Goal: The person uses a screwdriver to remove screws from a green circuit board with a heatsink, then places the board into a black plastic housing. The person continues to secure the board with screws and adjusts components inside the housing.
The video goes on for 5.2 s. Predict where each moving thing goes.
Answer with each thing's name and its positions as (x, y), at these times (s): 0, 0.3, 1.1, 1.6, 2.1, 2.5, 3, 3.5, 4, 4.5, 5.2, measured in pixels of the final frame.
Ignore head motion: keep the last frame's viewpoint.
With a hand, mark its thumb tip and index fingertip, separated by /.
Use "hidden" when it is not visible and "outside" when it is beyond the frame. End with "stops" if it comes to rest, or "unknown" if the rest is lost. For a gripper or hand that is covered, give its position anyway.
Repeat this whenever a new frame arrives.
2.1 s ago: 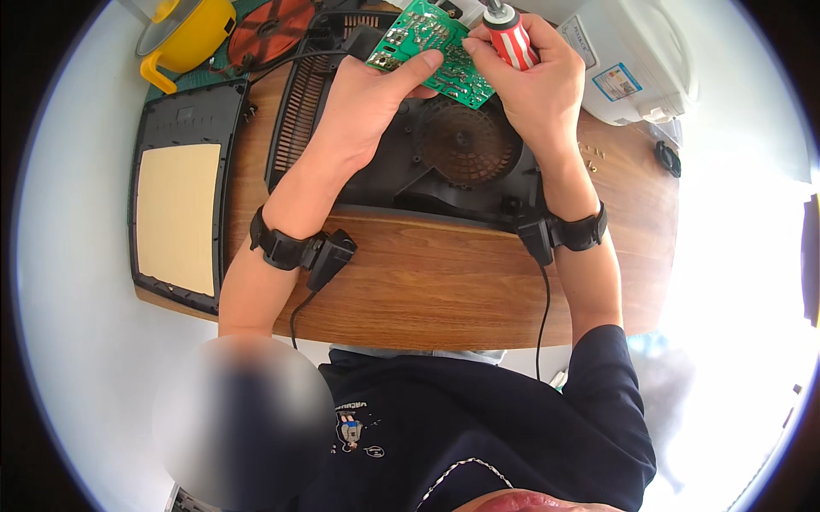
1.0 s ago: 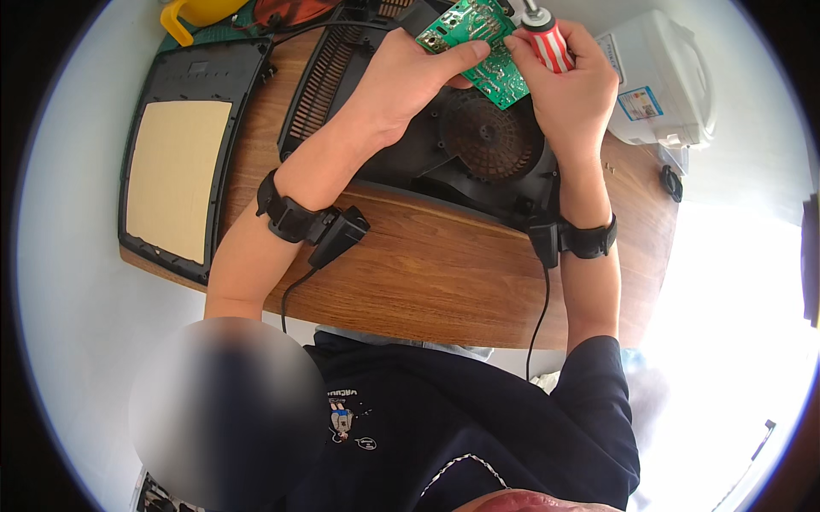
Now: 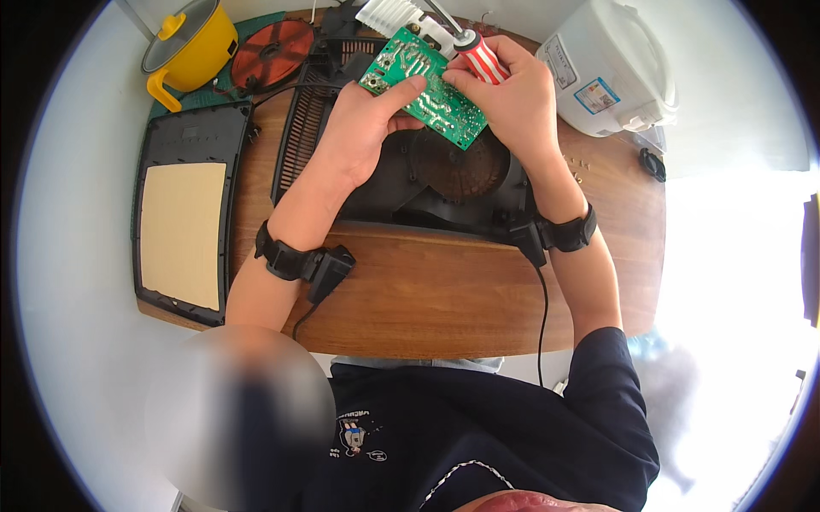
stars-and-stripes screwdriver: (478, 55) (482, 57) (544, 50) (537, 76) (531, 77) (525, 79) (519, 91) (515, 92) (519, 89) (512, 85) (516, 92)
left hand: (420, 81)/(426, 78) (421, 83)/(428, 79) (396, 69)/(406, 69) (398, 72)/(407, 72) (400, 72)/(409, 70) (402, 73)/(410, 69) (412, 77)/(416, 72) stops
right hand: (451, 75)/(463, 60) (454, 76)/(467, 63) (556, 80)/(569, 56) (567, 80)/(580, 74) (562, 78)/(571, 72) (549, 95)/(570, 77) (531, 131)/(571, 95) (530, 131)/(564, 95) (555, 123)/(585, 88) (553, 116)/(575, 85) (545, 117)/(573, 75)

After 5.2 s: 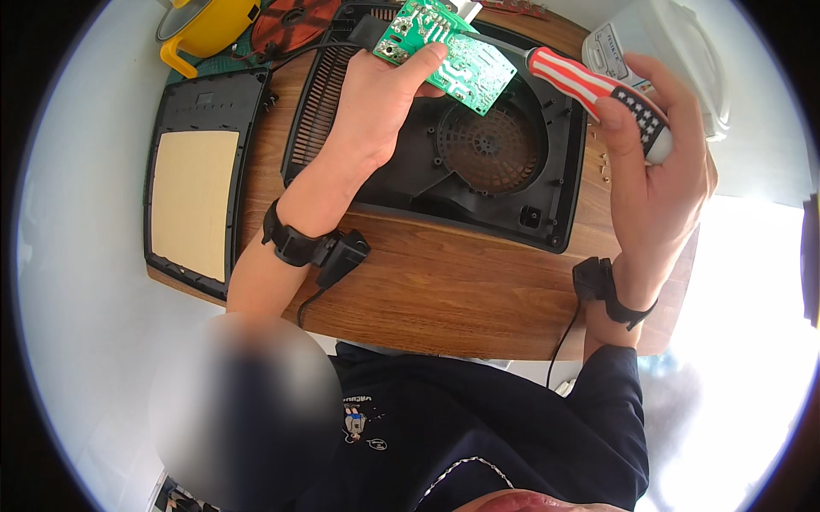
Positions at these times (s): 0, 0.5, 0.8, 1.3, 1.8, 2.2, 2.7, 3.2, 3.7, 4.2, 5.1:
green circuit board with heatsink: (445, 50) (440, 50) (435, 45) (424, 38) (423, 34) (416, 30) (416, 29) (416, 30) (413, 32) (402, 19) (401, 41)
stars-and-stripes screwdriver: (561, 72) (558, 68) (558, 65) (553, 58) (554, 60) (547, 53) (548, 52) (545, 63) (542, 65) (533, 61) (620, 28)
left hand: (442, 51)/(445, 44) (439, 54)/(441, 44) (433, 50)/(438, 43) (423, 41)/(427, 33) (425, 42)/(428, 39) (421, 38)/(420, 29) (421, 36)/(422, 38) (420, 39)/(424, 37) (417, 43)/(419, 34) (409, 32)/(409, 22) (403, 25)/(403, 17)
right hand: (595, 105)/(630, 60) (594, 93)/(621, 70) (597, 90)/(620, 68) (598, 88)/(623, 68) (605, 86)/(618, 78) (607, 83)/(617, 73) (600, 80)/(616, 66) (570, 96)/(597, 75) (576, 80)/(579, 83) (569, 78)/(559, 69) (667, 73)/(606, 46)

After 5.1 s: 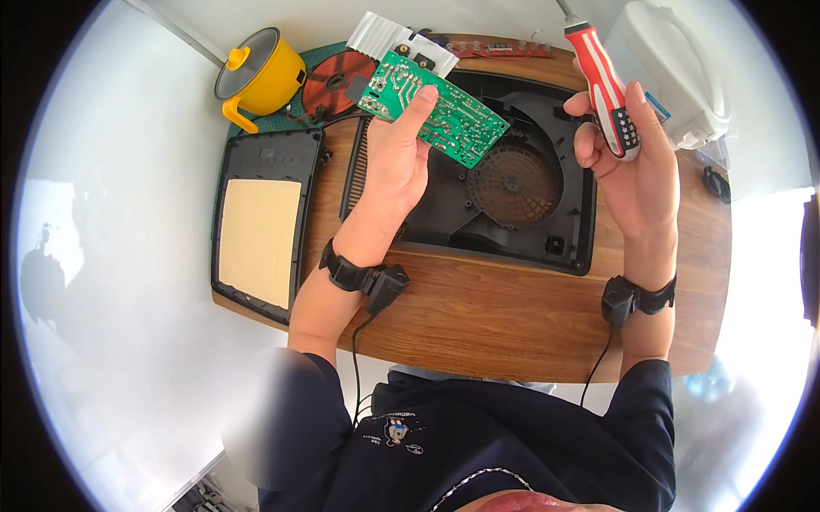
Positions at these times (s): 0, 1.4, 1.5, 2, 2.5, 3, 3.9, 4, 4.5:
green circuit board with heatsink: (427, 102) (479, 189) (480, 190) (477, 121) (498, 92) (468, 112) (441, 152) stops
stars-and-stripes screwdriver: (592, 58) (539, 122) (537, 123) (523, 58) (538, 42) (509, 54) (515, 113) (516, 118) (513, 134)
left hand: (426, 89)/(426, 81) (459, 179)/(479, 171) (455, 176)/(479, 171) (442, 109)/(439, 48) (392, 66)/(405, 68) (422, 90)/(432, 92) (425, 137)/(416, 131) stops
right hand: (641, 86)/(586, 78) (503, 138)/(509, 148) (500, 140)/(507, 149) (496, 92)/(500, 83) (508, 61)/(524, 55) (480, 82)/(489, 72) (492, 141)/(496, 139) (493, 144)/(496, 142) (488, 160)/(492, 156)

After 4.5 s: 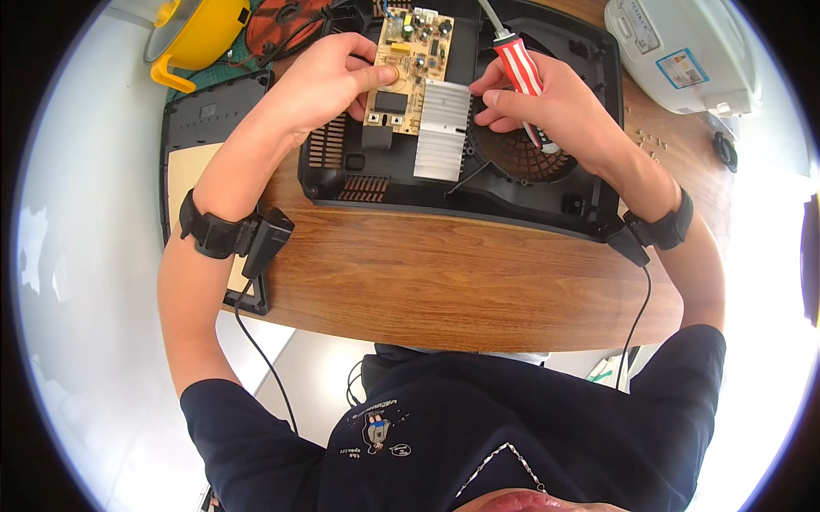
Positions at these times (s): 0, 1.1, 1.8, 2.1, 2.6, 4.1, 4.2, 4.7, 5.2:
stars-and-stripes screwdriver: (516, 63) (537, 73) (539, 88) (540, 86) (540, 85) (548, 85) (549, 82) (547, 88) (649, 104)
left hand: (396, 71)/(385, 67) (392, 87)/(377, 73) (394, 83)/(373, 82) (394, 82)/(380, 80) (377, 118)/(380, 91) (371, 145)/(385, 89) (371, 143)/(385, 88) (375, 144)/(397, 88) (372, 145)/(394, 90)
right hand: (483, 93)/(487, 90) (500, 92)/(493, 93) (496, 115)/(490, 104) (495, 115)/(489, 101) (500, 113)/(492, 92) (505, 112)/(497, 88) (505, 108)/(498, 87) (509, 113)/(499, 91) (610, 111)/(610, 100)

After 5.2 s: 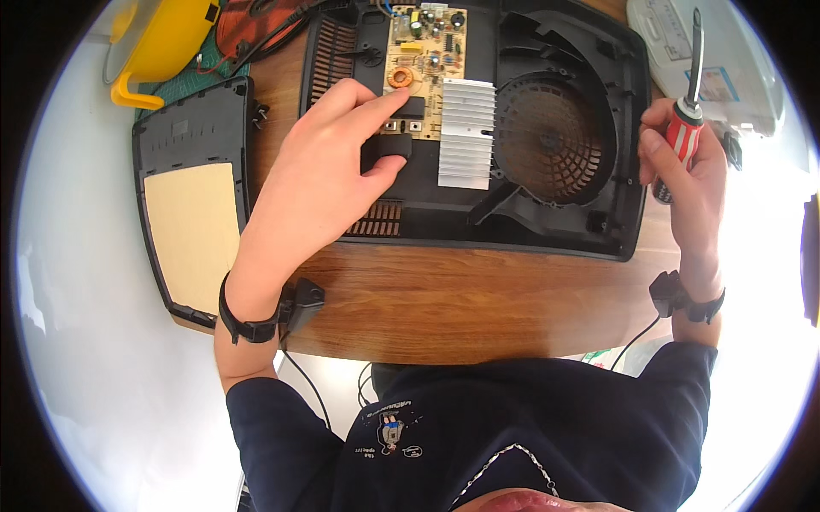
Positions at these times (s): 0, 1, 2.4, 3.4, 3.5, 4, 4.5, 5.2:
green circuit board with heatsink: (436, 92) (406, 86) (406, 89) (422, 88) (428, 91) (433, 93) stops
stars-and-stripes screwdriver: (684, 131) (696, 187) (695, 157) (669, 119) (684, 127) (693, 154) (734, 123) (703, 108)
small metal screw: hidden hidden hidden hidden hidden (635, 132) (672, 76) outside
left hand: (381, 161)/(404, 97) (362, 159)/(387, 93) (360, 162)/(388, 94) (376, 163)/(402, 95) (383, 160)/(404, 96) (386, 165)/(407, 89) (563, 95)/(606, 34) outside
right hand: (644, 133)/(643, 117) (679, 175)/(678, 174) (679, 144)/(685, 142) (658, 119)/(662, 101) (665, 119)/(670, 103) (639, 136)/(649, 109) (700, 82)/(689, 55) (657, 115)/(654, 41)

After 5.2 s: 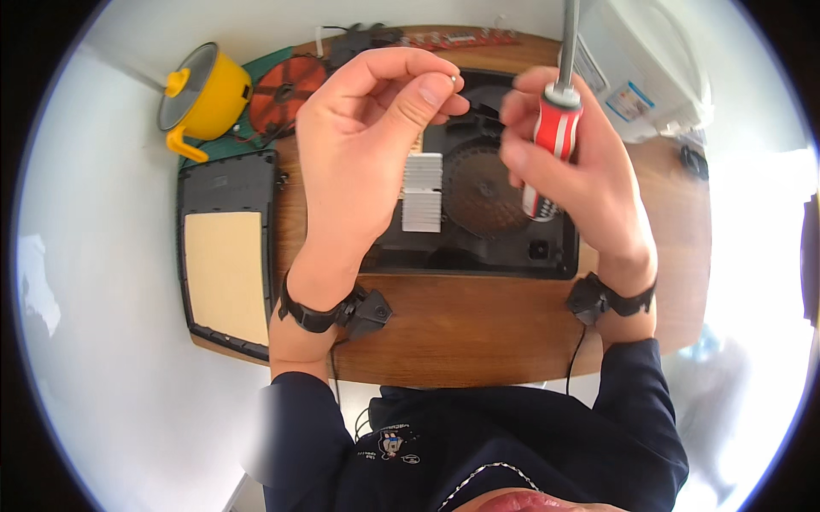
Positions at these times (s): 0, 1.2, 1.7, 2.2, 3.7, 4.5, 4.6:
stars-and-stripes screwdriver: (557, 128) (560, 108) (473, 54) (417, 59) (362, 151) (355, 148) (355, 151)
small metal screw: (454, 79) (400, 78) (396, 143) hidden hidden hidden hidden
left hand: (443, 86)/(448, 69) (375, 76)/(383, 70) (388, 148)/(384, 140) (359, 125)/(362, 112) (371, 166)/(378, 155) (377, 175)/(374, 163) (380, 174)/(374, 162)
right hand: (508, 148)/(517, 96) (567, 130)/(570, 77) outside (439, 3)/outside (357, 140)/(341, 83) (350, 161)/(327, 111) (349, 162)/(325, 113)

